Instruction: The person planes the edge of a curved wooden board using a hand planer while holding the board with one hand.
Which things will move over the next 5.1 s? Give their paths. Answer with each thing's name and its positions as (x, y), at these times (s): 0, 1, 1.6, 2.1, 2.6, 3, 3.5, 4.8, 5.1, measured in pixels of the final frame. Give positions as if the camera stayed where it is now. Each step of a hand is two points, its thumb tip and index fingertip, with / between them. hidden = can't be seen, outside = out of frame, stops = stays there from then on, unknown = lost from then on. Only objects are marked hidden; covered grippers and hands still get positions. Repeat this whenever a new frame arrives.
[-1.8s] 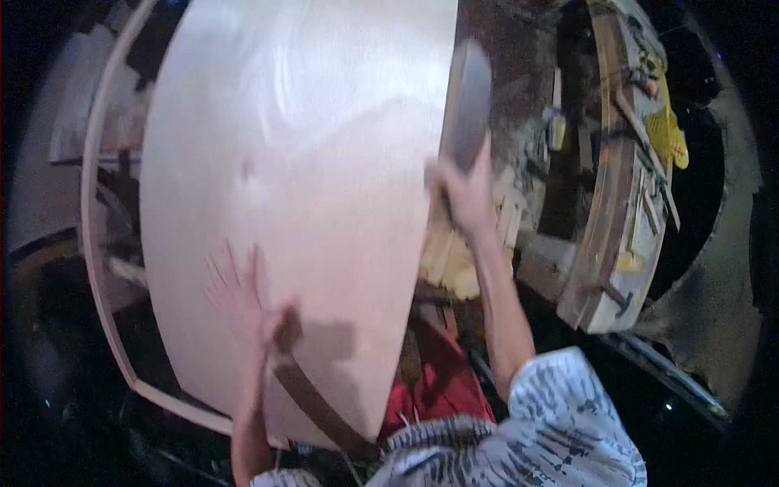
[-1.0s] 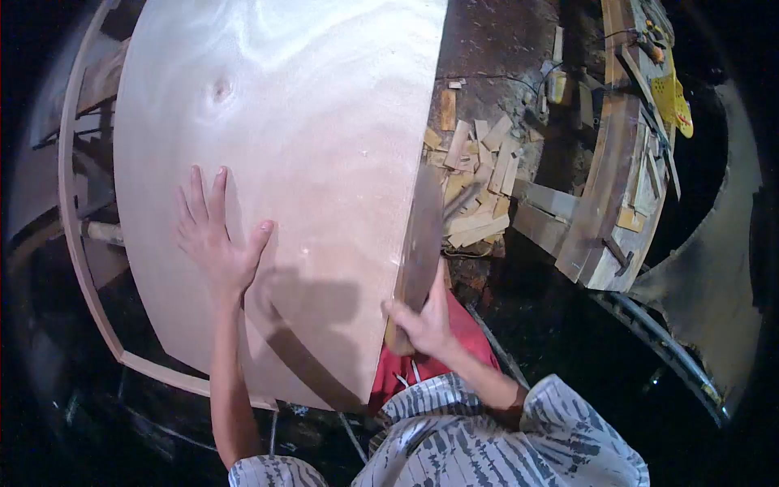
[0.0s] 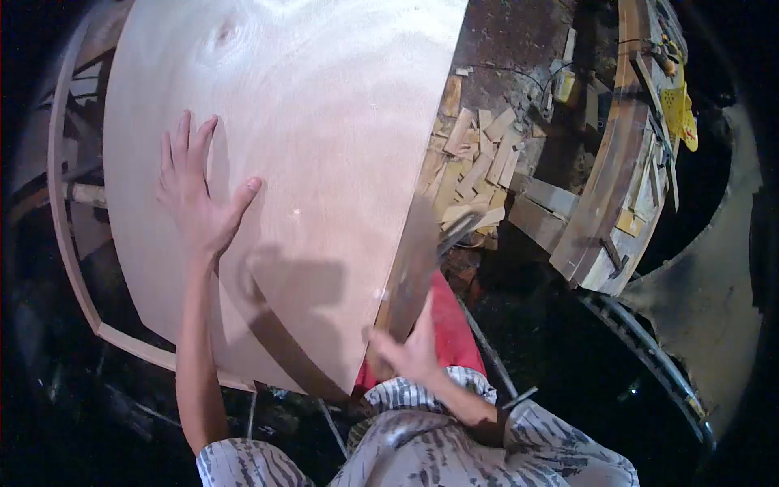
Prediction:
wooden hand plane: (407, 284) (380, 305) (385, 339) (359, 357) (370, 339) (396, 344) (411, 267) (382, 332) (375, 355)
small tuft of wood shavings: hidden hidden hidden (362, 364) (397, 365) hidden hidden hidden hidden
left hand: (259, 183)/(215, 123) outside (366, 430)/(371, 427) (339, 349)/(364, 333) (369, 353)/(356, 317) (360, 421)/(376, 398) (297, 201)/(267, 147) (281, 240)/(251, 186) (277, 242)/(245, 184)
right hand: (374, 335)/(412, 281) (371, 332)/(389, 309) (372, 368)/(392, 346) (370, 390)/(382, 381) (406, 374)/(401, 365) (382, 366)/(401, 340) (378, 299)/(415, 249) (350, 350)/(393, 308) (347, 375)/(383, 347)

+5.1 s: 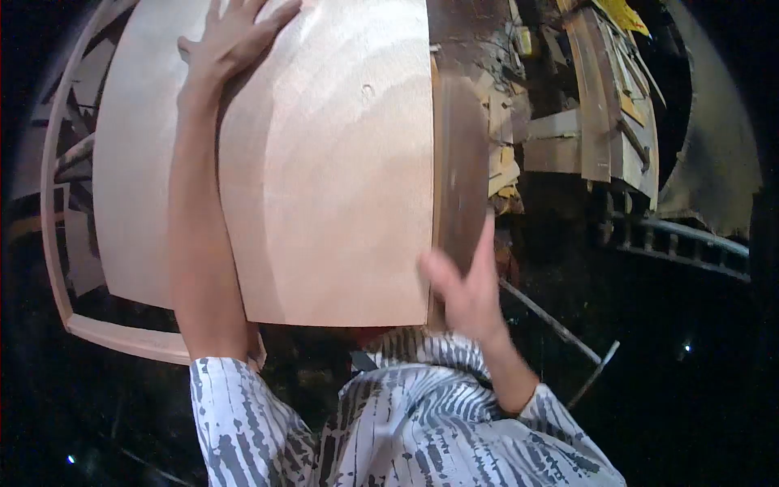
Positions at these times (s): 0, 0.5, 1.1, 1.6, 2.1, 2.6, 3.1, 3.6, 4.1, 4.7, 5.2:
wooden hand plane: (460, 195) (450, 204) (449, 166) (445, 270) (451, 89) (443, 4) (448, 254) (441, 24) (455, 168) (453, 55) (459, 58)
right hand: (426, 252)/(465, 193) (418, 269)/(461, 203) (417, 223)/(462, 164) (418, 330)/(460, 262) (417, 128)/(460, 89) (413, 30)/(440, 16) (419, 319)/(468, 244) (412, 40)/(440, 25) (430, 216)/(472, 153) (429, 74)/(455, 48) (438, 80)/(476, 58)

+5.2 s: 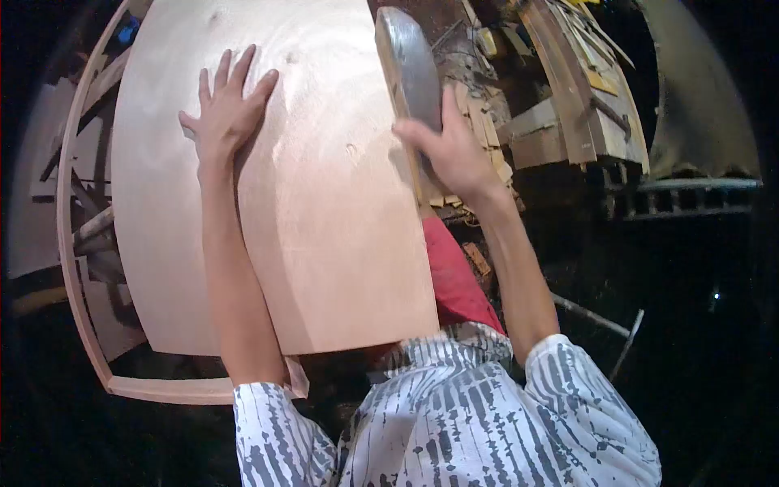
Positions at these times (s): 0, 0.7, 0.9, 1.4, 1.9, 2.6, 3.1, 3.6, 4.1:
wooden hand plane: (411, 97) (423, 163) (381, 11) (405, 92) (458, 341) outside (417, 158) (446, 351) (383, 62)
right hand: (396, 124)/(428, 91) (411, 205)/(432, 152) (363, 23)/(380, 15) (389, 117)/(417, 83) (449, 396)/(461, 337) outside (405, 187)/(425, 151) (438, 400)/(454, 344) (362, 44)/(376, 32)

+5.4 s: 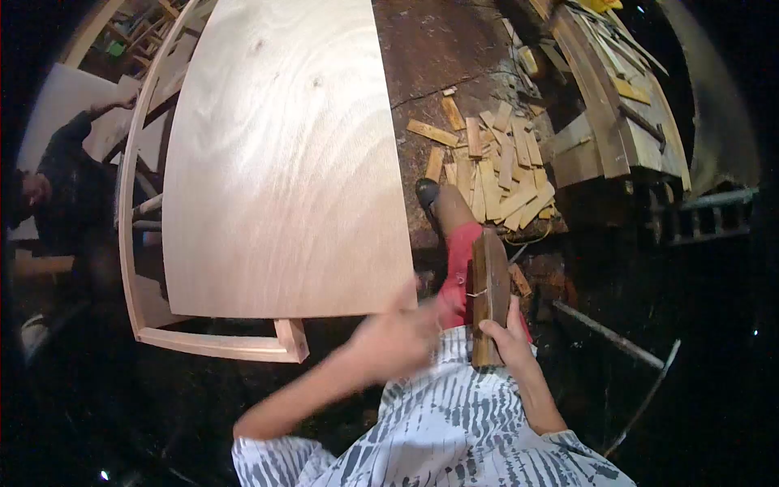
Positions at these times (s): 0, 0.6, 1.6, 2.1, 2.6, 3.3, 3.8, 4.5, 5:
wooden hand plane: (489, 295) (446, 165) (476, 70) (502, 50) (492, 33) outside outside (405, 32) (415, 73)
tangle of curly wood shavings: hidden hidden hidden (470, 82) (470, 67) (470, 43) (396, 1) (266, 41) (265, 39)
left hand: (428, 344)/(441, 316) (438, 198)/(439, 201) (472, 94)/(477, 99) (455, 84)/(466, 89) (475, 67)/(505, 68) (475, 40)/(494, 45) (379, 1)/(373, 7) (286, 46)/(263, 34) (285, 42)/(261, 35)
right hand: (481, 321)/(494, 292) (474, 199)/(466, 165) (495, 80)/(488, 71) (526, 57)/(514, 57) (527, 33)/(495, 47) outside/(488, 15) outside (378, 34)/(414, 36) (385, 81)/(427, 71)

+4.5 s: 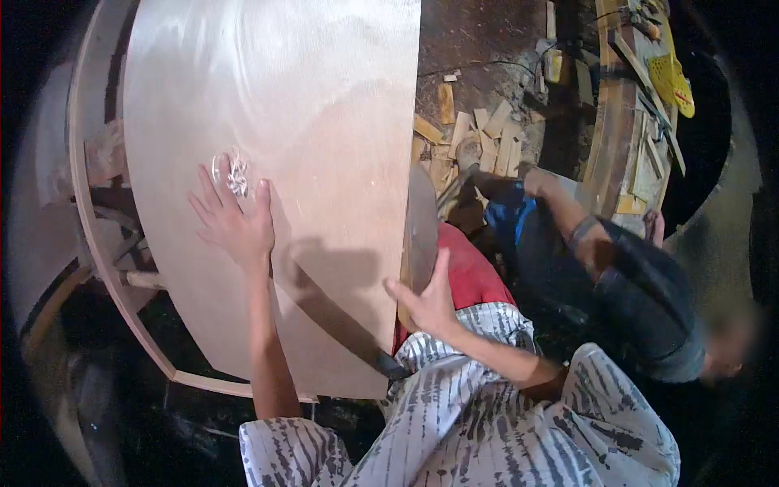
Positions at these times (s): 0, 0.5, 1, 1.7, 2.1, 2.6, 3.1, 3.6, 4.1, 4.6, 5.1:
wooden hand plane: (419, 243) (409, 300) outside outside outside (403, 326) (527, 295) (534, 184) outside outside outside
clump of pale wood shavings: hidden hidden hidden hidden hidden hidden (506, 286) (503, 174) outside outside outside
left hand: (265, 183)/(226, 158) (263, 180)/(224, 159) (255, 184)/(219, 160) (258, 183)/(218, 158) (261, 179)/(220, 158) (256, 189)/(215, 166) (470, 330)/(477, 309) (406, 224)/(390, 197) unknown
right hand: (388, 271)/(428, 226) (381, 322)/(422, 280) outside (384, 12)/outside outside (396, 361)/(408, 320) (518, 307)/(510, 295) (523, 207)/(515, 191) outside outside outside

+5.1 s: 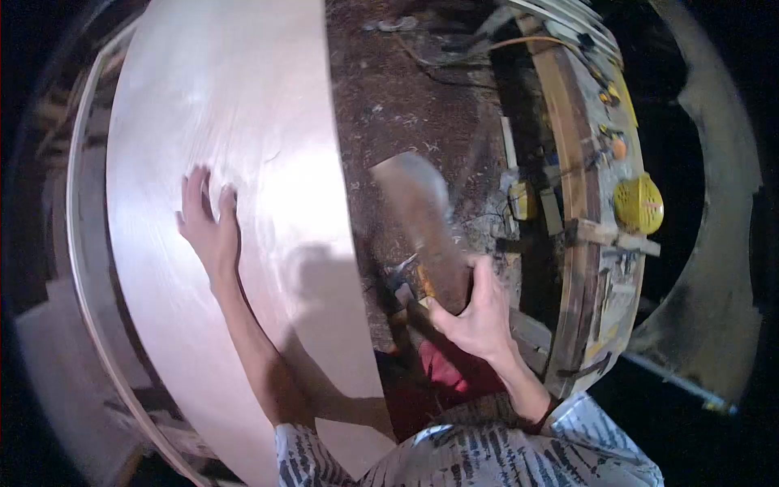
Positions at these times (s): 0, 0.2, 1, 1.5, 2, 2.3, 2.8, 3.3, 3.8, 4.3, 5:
wooden hand plane: (426, 237) (409, 263) (446, 289) (436, 226) (344, 101) (382, 294) (340, 106) (352, 141) (388, 326) (347, 136) (401, 386)
clump of pale wood shavings: (403, 268) (452, 268) (590, 189) hidden hidden hidden hidden hidden hidden hidden hidden
left hand: (236, 191)/(207, 171) (361, 293)/(385, 230) (444, 304)/(422, 254) (243, 196)/(217, 183) (221, 188)/(181, 174) stops
right hand: (437, 296)/(459, 256) (452, 338)/(474, 295) (590, 219)/(608, 201) (425, 251)/(437, 223) (323, 137)/(360, 113) (362, 335)/(393, 294) (312, 115)/(351, 81) (329, 173)/(379, 139) (369, 360)/(401, 314) (324, 178)/(374, 138) (384, 423)/(404, 384)

